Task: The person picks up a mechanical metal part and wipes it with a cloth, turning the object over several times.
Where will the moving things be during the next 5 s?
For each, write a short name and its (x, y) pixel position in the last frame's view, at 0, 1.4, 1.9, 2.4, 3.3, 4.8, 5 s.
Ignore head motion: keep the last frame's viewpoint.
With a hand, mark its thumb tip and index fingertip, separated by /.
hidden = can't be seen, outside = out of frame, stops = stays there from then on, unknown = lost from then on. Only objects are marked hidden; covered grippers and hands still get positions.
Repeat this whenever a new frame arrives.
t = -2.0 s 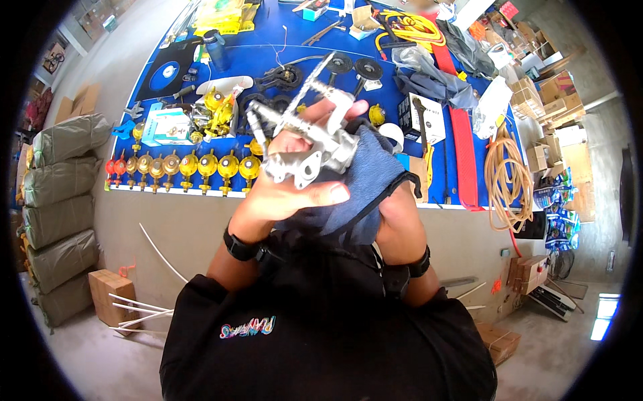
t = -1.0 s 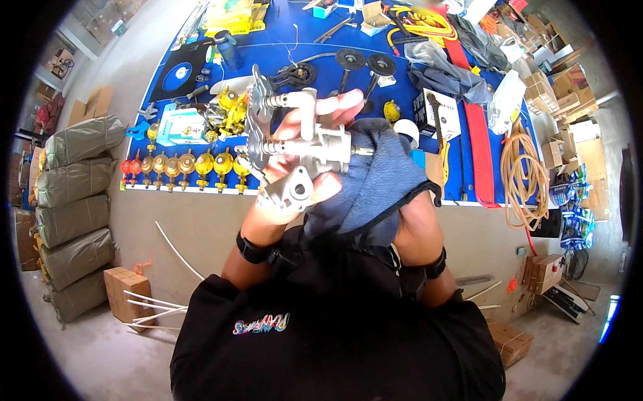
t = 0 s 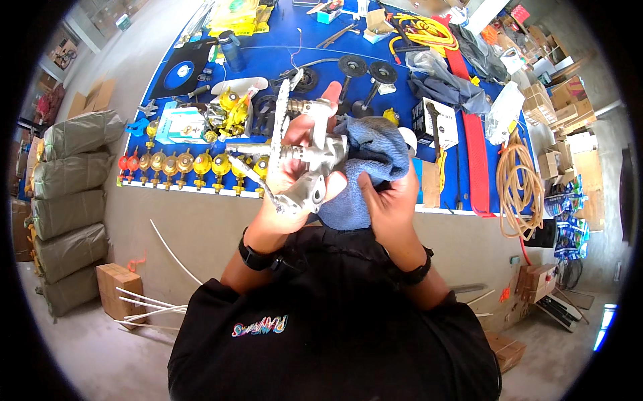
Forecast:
silver metal valve assembly with gears: (301, 155) (316, 154) (319, 156) (321, 161) (316, 172) (329, 184) (340, 182)
blue cleaning cloth: (368, 165) (371, 185) (369, 188) (372, 189) (363, 202) (390, 187) (392, 171)
left hand: (347, 182)/(326, 106) (335, 199)/(344, 154) (336, 207)/(341, 169) (333, 212)/(347, 144) (335, 221)/(358, 147) (352, 234)/(351, 168) (356, 228)/(348, 161)
right hand: (349, 172)/(366, 137) (363, 159)/(362, 142) (363, 163)/(363, 149) (373, 161)/(363, 154) (350, 202)/(362, 161) (360, 213)/(381, 170) (360, 184)/(379, 147)

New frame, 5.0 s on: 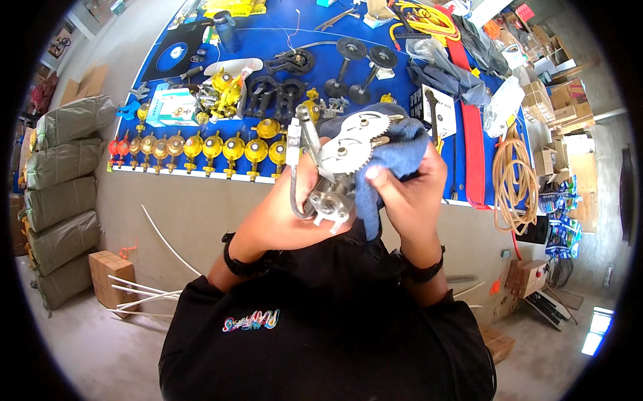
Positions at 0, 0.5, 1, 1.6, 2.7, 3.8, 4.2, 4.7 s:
silver metal valve assembly with gears: (337, 165) (348, 179) (341, 191) (341, 183) (336, 187) (339, 173) (362, 173) (348, 179)
blue cleaning cloth: (394, 155) (388, 165) (392, 191) (383, 198) (390, 193) (378, 190) (400, 160) (384, 185)
left hand: (352, 216)/(345, 143) (346, 229)/(350, 160) (333, 242)/(354, 178) (339, 236)/(363, 177) (332, 241)/(360, 193) (337, 220)/(351, 180) (353, 210)/(363, 160) (339, 229)/(354, 166)
right hand: (359, 168)/(381, 129) (362, 177)/(376, 145) (375, 199)/(375, 165) (379, 198)/(377, 157) (378, 210)/(368, 161) (378, 167)/(371, 147) (380, 159)/(384, 138) (371, 177)/(376, 145)

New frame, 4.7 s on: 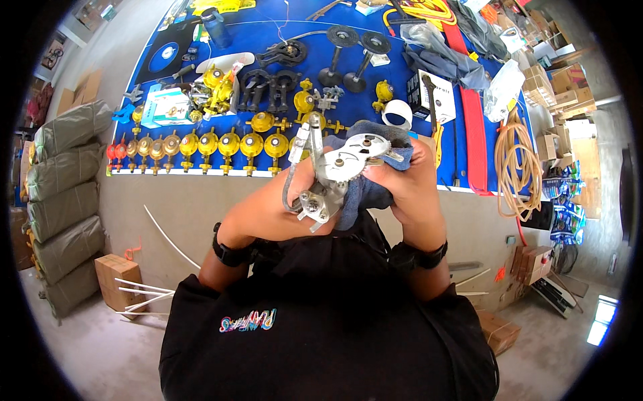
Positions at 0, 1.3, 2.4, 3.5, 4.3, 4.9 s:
silver metal valve assembly with gears: (337, 170) (347, 200) (334, 208) (340, 212) (330, 204) (360, 163)
blue cleaning cloth: (374, 175) (401, 170) (396, 190) (391, 210) (389, 218) (409, 184)
left hand: (331, 223)/(343, 156) (335, 228)/(353, 182) (330, 248)/(352, 189) (329, 249)/(341, 220) (332, 252)/(352, 196) (361, 197)/(381, 167)
right hand: (360, 168)/(364, 134) (369, 193)/(375, 152) (375, 213)/(376, 178) (409, 219)/(377, 180) (426, 221)/(388, 173) (418, 177)/(404, 155)

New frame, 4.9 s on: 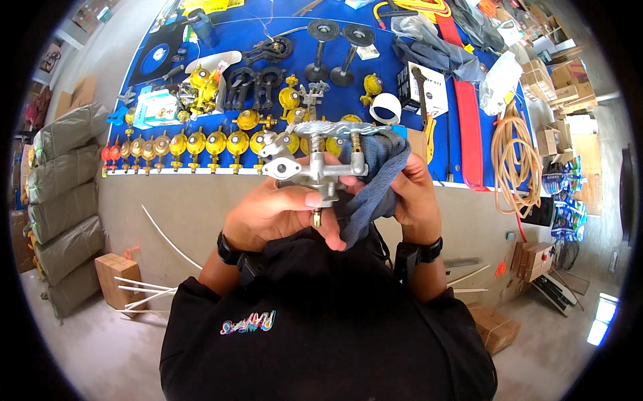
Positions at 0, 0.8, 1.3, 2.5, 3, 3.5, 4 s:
silver metal valve assembly with gears: (316, 160) (442, 142) (477, 141) (465, 143) (461, 132) (457, 133) (469, 148)
blue cleaning cloth: (378, 180) (473, 154) (501, 156) (491, 152) (482, 162) (478, 163) (488, 171)
left hand: (314, 197)/(343, 163) (455, 185)/(463, 153) (477, 159)/(481, 131) (459, 172)/(468, 130) (443, 142)/(458, 121) (440, 149)/(458, 128) (453, 158)/(472, 133)
right hand: (388, 173)/(373, 150) (490, 143)/(480, 129) (497, 168)/(498, 137) (485, 144)/(496, 134) (478, 151)/(487, 132) (473, 150)/(485, 137) (496, 156)/(495, 142)

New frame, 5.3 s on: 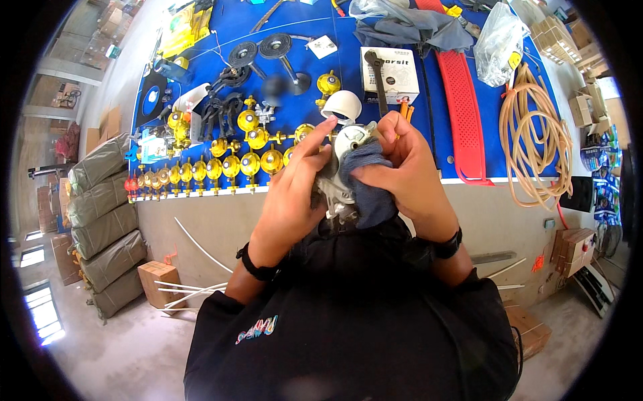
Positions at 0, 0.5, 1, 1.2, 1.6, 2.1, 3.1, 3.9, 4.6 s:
silver metal valve assembly with gears: (342, 168) (350, 166) (311, 143) (313, 159) (336, 187) (337, 197) (346, 205) (321, 200) (302, 207)
blue cleaning cloth: (370, 185) (375, 185) (370, 177) (421, 158) (362, 139) (364, 176) (376, 197) (432, 162) (377, 138)
left hand: (323, 178)/(327, 153) (327, 176)/(330, 140) (319, 176)/(294, 138) (305, 193)/(291, 150) (337, 217)/(332, 171) (325, 214)/(328, 175) (333, 207)/(336, 185) (290, 204)/(305, 153) (271, 216)/(287, 175)
right hand: (357, 170)/(388, 138) (381, 133)/(376, 124) (392, 157)/(399, 146) (449, 129)/(434, 123) (364, 158)/(408, 120) (373, 178)/(380, 149) (375, 200)/(381, 169) (495, 160)/(439, 126) (422, 118)/(409, 116)

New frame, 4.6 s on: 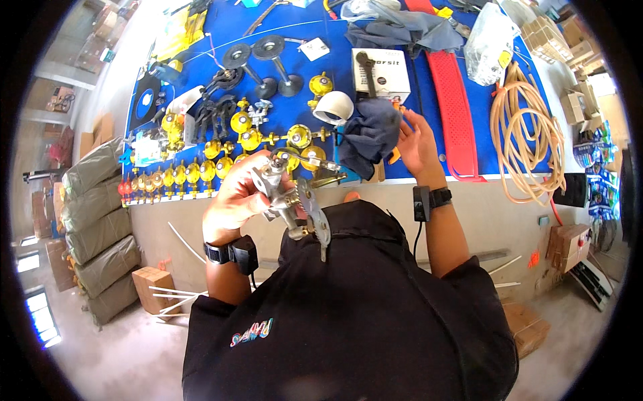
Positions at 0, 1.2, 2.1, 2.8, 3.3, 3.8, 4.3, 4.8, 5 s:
silver metal valve assembly with gears: (296, 198) (280, 234) (307, 207) (326, 198) (317, 199) (330, 180) (334, 173) (335, 186) (336, 190)
blue cleaning cloth: (369, 135) (392, 142) (348, 154) (414, 120) (343, 173) (338, 150) (346, 139) (332, 140) (341, 166)
left hand: (266, 207)/(281, 169) (249, 272)/(244, 206) (296, 244)/(289, 186) (297, 220)/(316, 166) (315, 216)/(317, 175) (321, 196)/(314, 154) (324, 191)/(321, 149) (332, 190)/(318, 162) (330, 198)/(317, 169)
right hand: (413, 115)/(400, 113) (436, 128)/(419, 114) (365, 191)/(360, 139) (415, 119)/(401, 76) (356, 189)/(341, 167) (349, 155)/(337, 139) (360, 148)/(352, 133) (355, 168)/(352, 145) (352, 178)/(351, 153)

